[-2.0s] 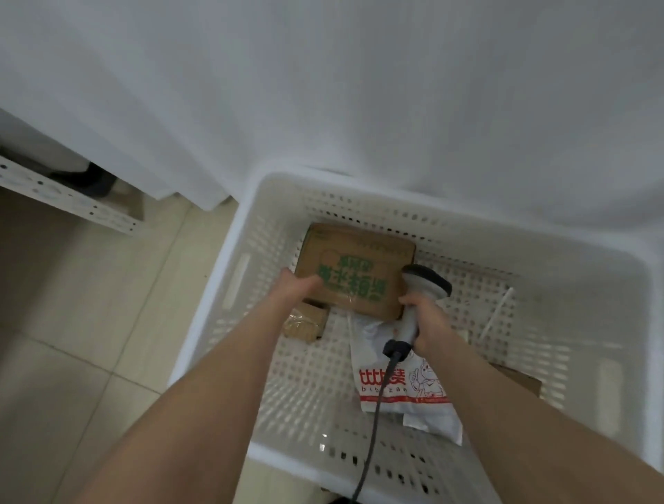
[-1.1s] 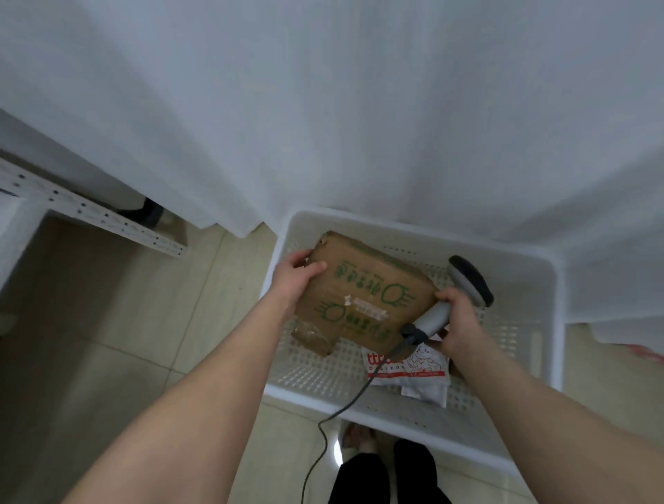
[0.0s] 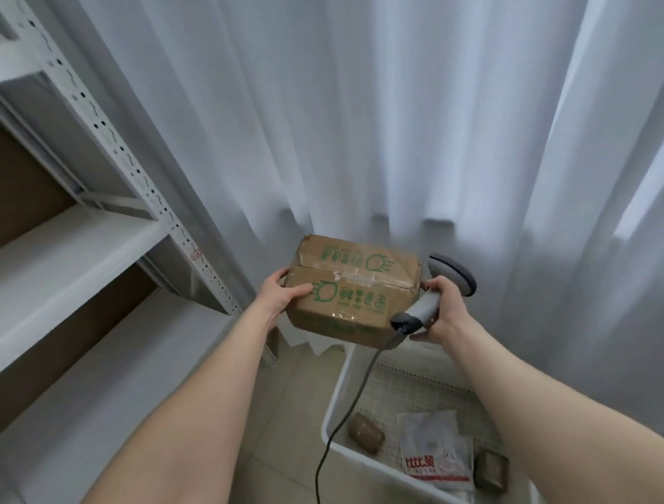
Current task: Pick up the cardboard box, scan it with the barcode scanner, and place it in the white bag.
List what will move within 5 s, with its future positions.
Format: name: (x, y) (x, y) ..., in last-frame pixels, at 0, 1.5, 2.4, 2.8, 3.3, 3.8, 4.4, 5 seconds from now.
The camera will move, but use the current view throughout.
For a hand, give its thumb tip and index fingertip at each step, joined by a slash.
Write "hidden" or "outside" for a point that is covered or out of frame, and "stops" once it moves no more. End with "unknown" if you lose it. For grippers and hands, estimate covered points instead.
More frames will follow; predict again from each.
large cardboard box with green print: (355, 291) (277, 275) (326, 284) (340, 274) (344, 276) (316, 290) (267, 289) (268, 289)
gray corded barcode scanner: (438, 293) (384, 252) (415, 262) (429, 268) (439, 282) (402, 274) (338, 304) (326, 309)
left hand: (313, 289)/(293, 269) (214, 258)/(241, 276) (270, 281)/(265, 264) (280, 269)/(273, 254) (297, 262)/(277, 235) (275, 268)/(258, 258) (230, 273)/(214, 273) (229, 276)/(218, 275)
right hand: (419, 287)/(417, 290) (366, 243)/(355, 242) (392, 252)/(392, 252) (406, 255)/(406, 257) (414, 261)/(412, 267) (376, 265)/(383, 265) (316, 311)/(322, 310) (309, 319)/(311, 319)

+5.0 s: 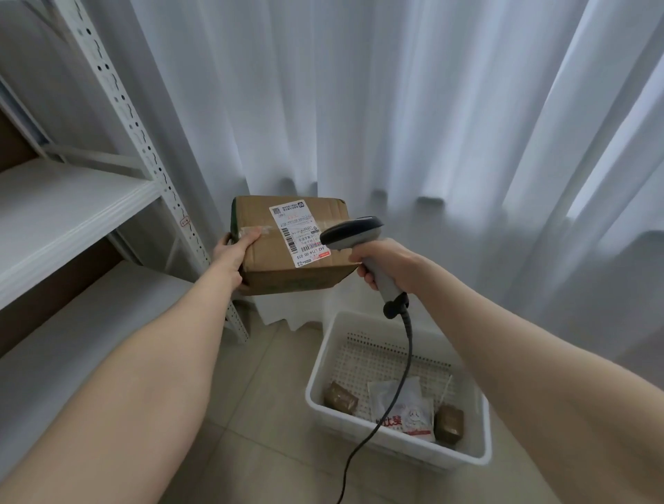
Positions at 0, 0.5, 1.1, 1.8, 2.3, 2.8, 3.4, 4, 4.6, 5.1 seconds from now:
large cardboard box with green print: (293, 244) (285, 244) (285, 245) (280, 247) (266, 266) (186, 383) outside outside outside outside
gray corded barcode scanner: (365, 253) (360, 249) (359, 250) (351, 255) (353, 268) (316, 364) outside outside outside outside
left hand: (262, 227)/(241, 230) (252, 226)/(233, 230) (250, 225)/(235, 231) (245, 227)/(230, 234) (222, 250)/(213, 253) (93, 405)/(83, 354) outside outside outside outside
right hand: (351, 260)/(350, 262) (344, 256)/(342, 257) (343, 256)/(342, 258) (335, 262)/(334, 263) (332, 268)/(336, 268) (286, 343)/(290, 353) outside outside outside outside

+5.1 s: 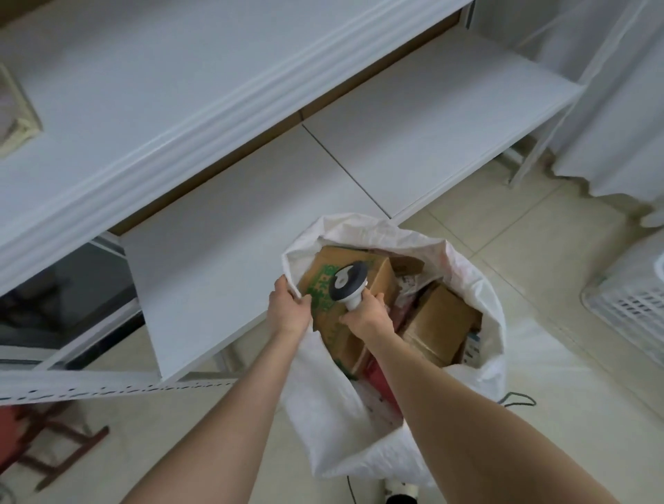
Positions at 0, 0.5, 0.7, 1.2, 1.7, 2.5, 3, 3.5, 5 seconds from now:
large cardboard box with green print: (337, 301) (388, 313) stops
gray corded barcode scanner: (351, 291) (432, 312) (556, 314) outside outside outside outside outside outside
left hand: (303, 292)/(292, 280) (347, 318)/(336, 306) (435, 286)/(425, 287) outside outside outside outside/(660, 264) outside/(661, 278) outside
right hand: (345, 316)/(358, 288) (413, 335)/(421, 326) (526, 337)/(532, 322) outside outside outside outside outside outside

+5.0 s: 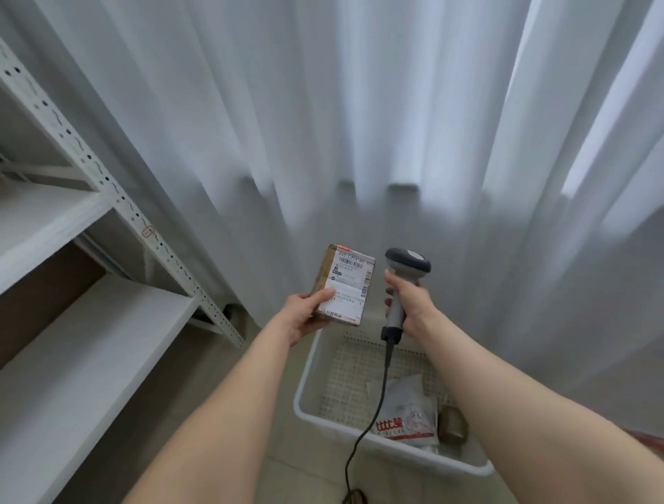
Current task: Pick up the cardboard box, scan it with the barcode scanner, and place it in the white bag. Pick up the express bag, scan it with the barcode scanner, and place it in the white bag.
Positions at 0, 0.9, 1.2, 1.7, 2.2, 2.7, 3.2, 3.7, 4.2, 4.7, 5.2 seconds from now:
gray corded barcode scanner: (403, 286) (259, 329) (208, 362) (190, 449) outside outside outside outside outside (446, 418) (464, 379)
small taped cardboard box: (343, 285) (177, 333) (131, 364) outside outside outside outside outside outside hidden hidden
left hand: (335, 294)/(331, 300) (222, 323)/(219, 326) (195, 343)/(196, 345) (125, 415)/(150, 413) outside outside outside outside (167, 501)/(174, 460) (372, 383)/(366, 364) (407, 365)/(403, 357)
right hand: (380, 273)/(386, 277) (236, 331)/(234, 332) (182, 365)/(179, 370) (144, 459)/(160, 442) outside outside outside outside outside (420, 404)/(424, 407) (448, 371)/(448, 375)

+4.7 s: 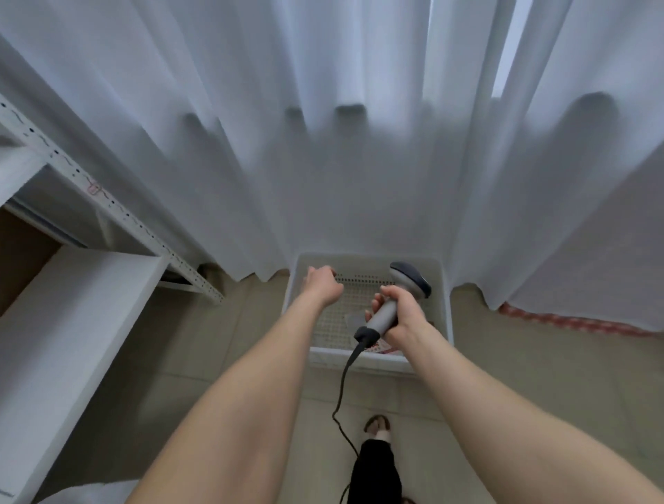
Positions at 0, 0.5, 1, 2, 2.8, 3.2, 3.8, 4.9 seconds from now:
gray corded barcode scanner: (396, 299) (422, 286) (416, 322) (415, 319) (423, 322) (408, 320) (395, 270) (357, 213)
small plain brown cardboard box: (421, 330) (421, 330) (421, 330) (403, 328) (408, 334) (384, 323) (362, 269) (290, 202)
left hand: (336, 286)/(330, 274) (373, 284)/(370, 279) (394, 328)/(396, 326) (394, 316)/(382, 319) (406, 328)/(401, 333) (379, 314)/(369, 319) (355, 266)/(353, 274) (286, 204)/(284, 209)
right hand: (375, 293)/(377, 294) (409, 282)/(409, 284) (405, 322)/(411, 327) (406, 317)/(407, 322) (416, 320)/(416, 324) (402, 320)/(399, 319) (384, 255)/(382, 271) (319, 204)/(323, 208)

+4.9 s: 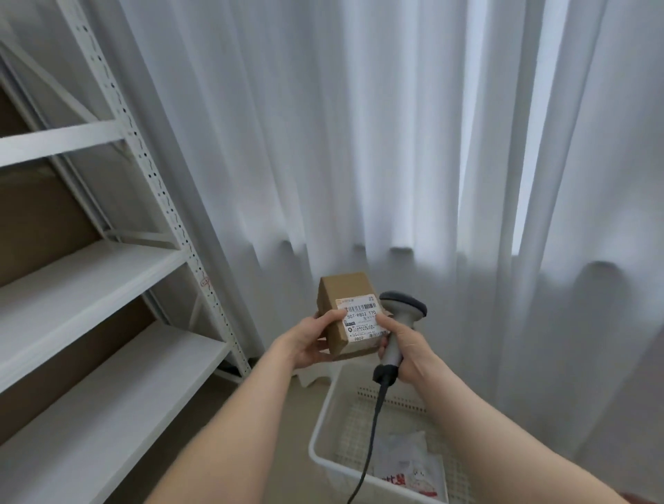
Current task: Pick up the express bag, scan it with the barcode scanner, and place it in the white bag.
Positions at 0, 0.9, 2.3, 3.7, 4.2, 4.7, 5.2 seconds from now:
gray corded barcode scanner: (397, 328) (236, 365) outside outside outside (336, 434) (393, 340)
small plain brown cardboard box: (351, 314) (189, 341) outside outside hidden hidden hidden
left hand: (349, 315)/(345, 318) (192, 357)/(189, 348) outside outside outside (261, 408)/(268, 390) (332, 321)/(335, 316)
right hand: (371, 318)/(373, 321) (211, 364)/(217, 370) outside outside outside (310, 419)/(316, 422) (374, 328)/(377, 332)

